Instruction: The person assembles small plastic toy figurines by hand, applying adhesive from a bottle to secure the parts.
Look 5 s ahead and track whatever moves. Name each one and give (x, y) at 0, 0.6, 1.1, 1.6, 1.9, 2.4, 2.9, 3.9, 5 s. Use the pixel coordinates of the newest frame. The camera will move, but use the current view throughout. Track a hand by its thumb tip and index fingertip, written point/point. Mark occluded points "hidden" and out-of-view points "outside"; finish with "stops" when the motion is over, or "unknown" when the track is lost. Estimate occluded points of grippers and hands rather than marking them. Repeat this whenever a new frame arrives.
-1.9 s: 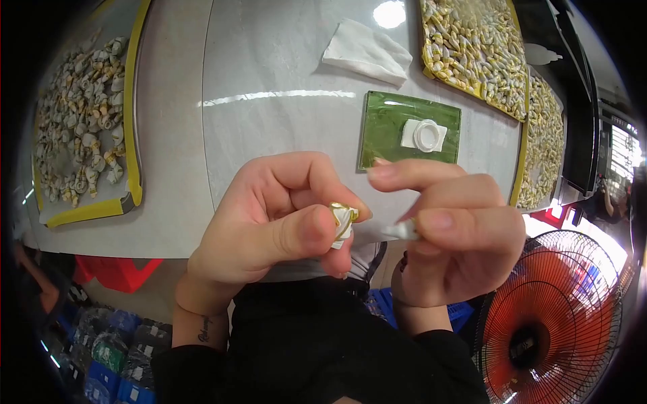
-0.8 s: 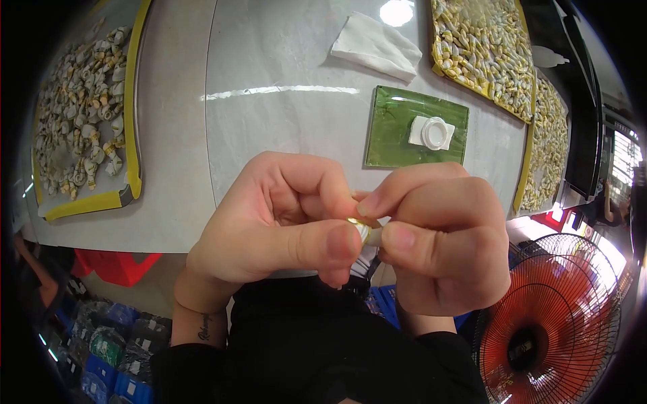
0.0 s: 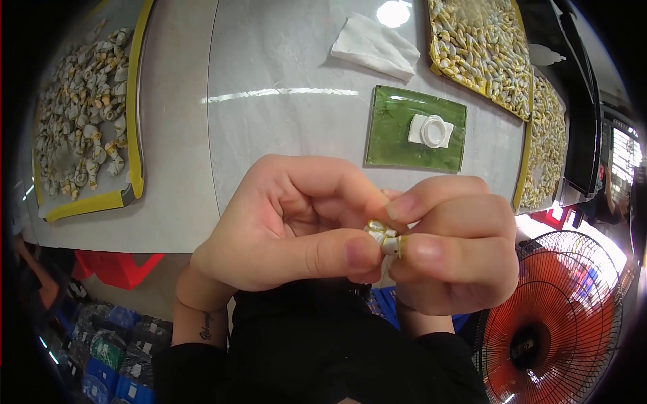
white and gold figurine torso: (377, 233) (325, 220) (367, 289) (345, 267) (324, 204) (344, 207) (353, 250) (345, 222) (357, 257)
white and gold figurine arm: (394, 245) (339, 202) (379, 323) (362, 302) (347, 228) (367, 234) (366, 287) (376, 221) (387, 278)
white and gold figurine arm: hidden hidden hidden hidden hidden (445, 144) (480, 209) (400, 245) (387, 250)
left hand: (389, 249)/(373, 223) (296, 201)/(359, 206) (372, 277)/(382, 281) (358, 293)/(366, 255) (310, 230)/(342, 176) (330, 241)/(358, 183) (368, 293)/(368, 215) (314, 243)/(350, 204) (362, 290)/(341, 218)
right hand: (383, 244)/(420, 243) (558, 174)/(565, 170) (542, 168)/(545, 158) (570, 179)/(565, 170) (469, 174)/(473, 157) (457, 154)/(462, 149) (455, 212)/(490, 215) (391, 234)/(427, 253) (379, 259)/(404, 256)

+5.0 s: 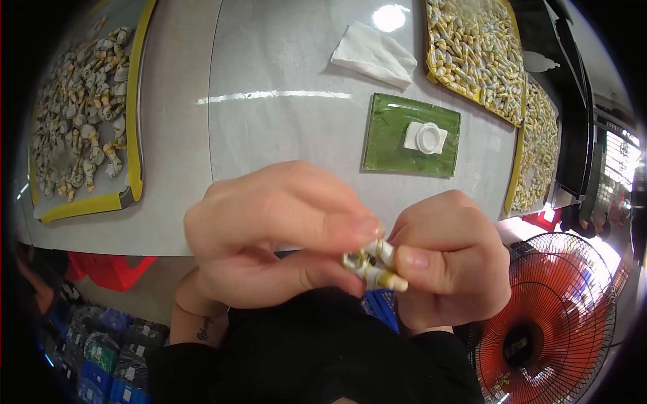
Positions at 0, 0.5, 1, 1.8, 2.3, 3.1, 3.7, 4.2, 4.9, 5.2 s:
white and gold figurine torso: (357, 260) (378, 302) (378, 304) (376, 269) (360, 271) (364, 250) (353, 247) (64, 135) hidden hidden
white and gold figurine arm: (386, 279) (396, 313) (395, 314) (378, 315) (359, 318) (359, 288) (372, 238) hidden hidden hidden
white and gold figurine arm: (384, 252) (398, 294) (398, 297) (393, 295) (377, 297) (375, 274) (389, 242) hidden hidden hidden
left hand: (362, 290)/(342, 223) (378, 297)/(379, 275) (377, 284)/(372, 277) (389, 328)/(374, 263) (382, 283)/(361, 267) (387, 286)/(359, 242) (374, 310)/(345, 211) (63, 155)/(50, 136) unknown
right hand: (376, 261)/(401, 258) (383, 304)/(403, 287) (377, 309)/(399, 292) (356, 276)/(395, 264) (356, 278)/(385, 267) (357, 254)/(383, 240) (369, 250)/(382, 223) (507, 184)/(519, 166) (489, 60)/(492, 56) (523, 66)/(518, 64)

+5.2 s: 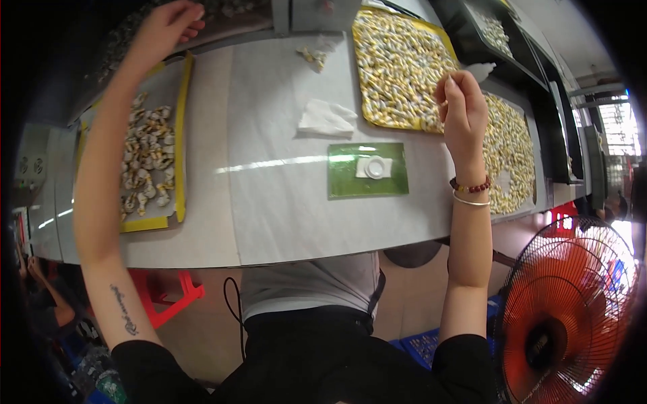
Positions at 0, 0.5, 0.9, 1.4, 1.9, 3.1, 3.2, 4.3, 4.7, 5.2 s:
white and gold figurine torso: hidden (296, 223) (285, 208) (286, 204) (288, 207) (292, 220) (293, 220) (302, 228) (296, 218) (297, 223)
white and gold figurine arm: hidden hidden (408, 180) (395, 174) (391, 174) (296, 213) (296, 213) (307, 228) (302, 204) (309, 231)
left hand: (196, 8)/(200, 15) (285, 213)/(314, 211) (265, 200)/(297, 200) (266, 203)/(302, 191) (274, 212)/(308, 196) (275, 215)/(298, 226) (276, 216)/(297, 227) (301, 236)/(297, 236) (278, 204)/(311, 217) (283, 227)/(312, 219)
right hand: (445, 85)/(442, 85) (419, 197)/(407, 183) (412, 183)/(413, 170) (408, 177)/(405, 166) (404, 173)/(400, 165) (301, 218)/(312, 205) (300, 219)/(311, 205) (298, 232)/(319, 227) (440, 200)/(442, 160) (509, 171)/(512, 164)

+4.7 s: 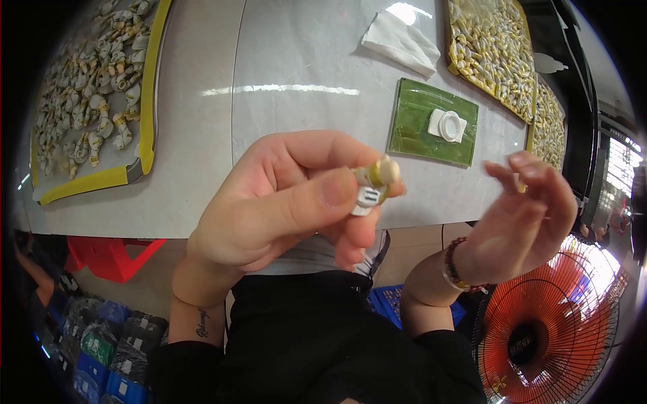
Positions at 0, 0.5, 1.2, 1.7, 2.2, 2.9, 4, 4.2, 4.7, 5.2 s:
white and gold figurine torso: (367, 194) (375, 209) (371, 205) (361, 199) (363, 203) (363, 198) (361, 190) (351, 197) (344, 220) (348, 209)
white and gold figurine arm: (382, 172) (403, 230) (392, 224) (376, 215) (379, 224) (382, 217) (380, 215) (374, 229) (359, 248) (371, 222)
white and gold figurine arm: hidden hidden hidden (502, 159) (466, 138) (465, 139) (453, 139) (467, 156) (393, 227) (388, 214)
left hand: (355, 174)/(377, 187) (376, 234)/(383, 193) (375, 234)/(380, 191) (348, 222)/(376, 187) (364, 221)/(369, 191) (361, 215)/(365, 185) (365, 217)/(356, 165) (371, 238)/(342, 159) (328, 276)/(343, 198) (319, 263)/(345, 191)
right hand: (541, 210)/(554, 164) (540, 164)/(543, 158) (554, 172)/(555, 161) (509, 163)/(506, 143) (473, 145)/(479, 136) (467, 142)/(479, 139) (462, 148)/(466, 141) (469, 166)/(479, 159) (387, 235)/(438, 214) (381, 227)/(413, 204)

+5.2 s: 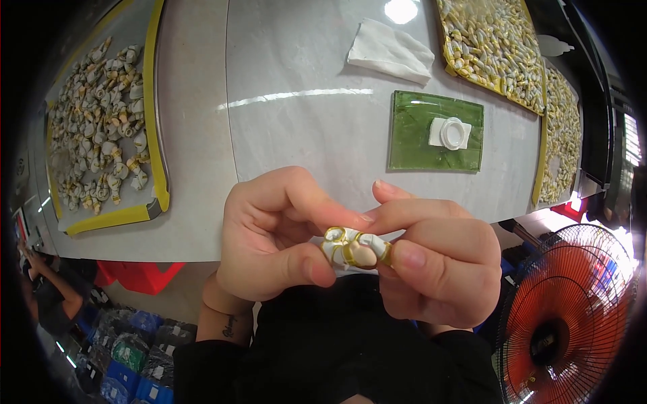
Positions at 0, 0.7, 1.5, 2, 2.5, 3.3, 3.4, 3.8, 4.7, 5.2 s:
white and gold figurine torso: (339, 244) (364, 286) (374, 303) (373, 315) (363, 292) (355, 290) (351, 296) (354, 290) (368, 272) hidden
white and gold figurine arm: (360, 256) (382, 305) (390, 316) (390, 334) (373, 335) (350, 331) (347, 339) (351, 332) (368, 305) (73, 217)
white and gold figurine arm: (377, 246) (387, 283) (394, 297) (403, 315) (387, 316) (369, 315) (365, 322) (370, 317) (383, 297) (83, 208)
left hand: (311, 295)/(338, 225) (379, 295)/(377, 262) (364, 300)/(370, 275) (391, 286)/(384, 286) (375, 310)/(364, 308) (366, 321)/(346, 303) (372, 320)/(347, 303) (379, 321)/(348, 298) (379, 318)/(365, 270) (90, 218)/(74, 194)
right hand: (377, 254)/(394, 242) (376, 282)/(400, 279) (381, 295)/(409, 295) (387, 312)/(413, 299) (372, 324)/(407, 302) (371, 317)/(381, 288) (369, 318)/(380, 291) (373, 319)/(383, 290) (375, 284)/(383, 272) (559, 217)/(570, 197)

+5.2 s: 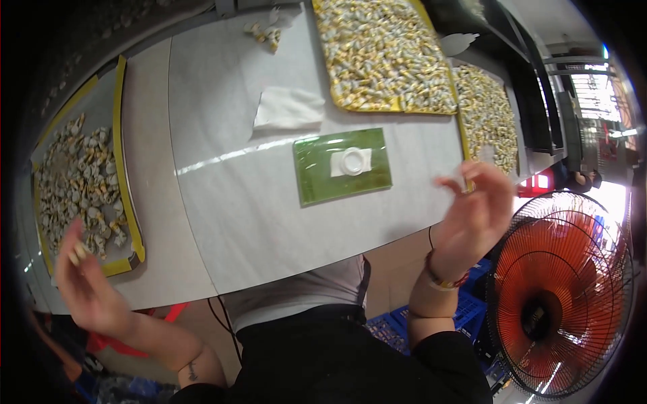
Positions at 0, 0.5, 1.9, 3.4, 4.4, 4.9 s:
translucent glue bottle: (457, 43) (460, 44) (400, 168) (457, 45) stops
white and gold figurine torso: hidden hidden hidden hidden (268, 298) (281, 252)
left hand: (87, 259)/(74, 240) (126, 249)/(103, 223) (256, 267)/(254, 263) (184, 240)/(191, 236) (261, 298)/(282, 275) (285, 276)/(295, 222)
right hand: (477, 197)/(484, 174) (459, 43)/(468, 42) (401, 182)/(413, 163) (476, 60)/(487, 52) (411, 99)/(423, 95) (431, 87)/(430, 85)

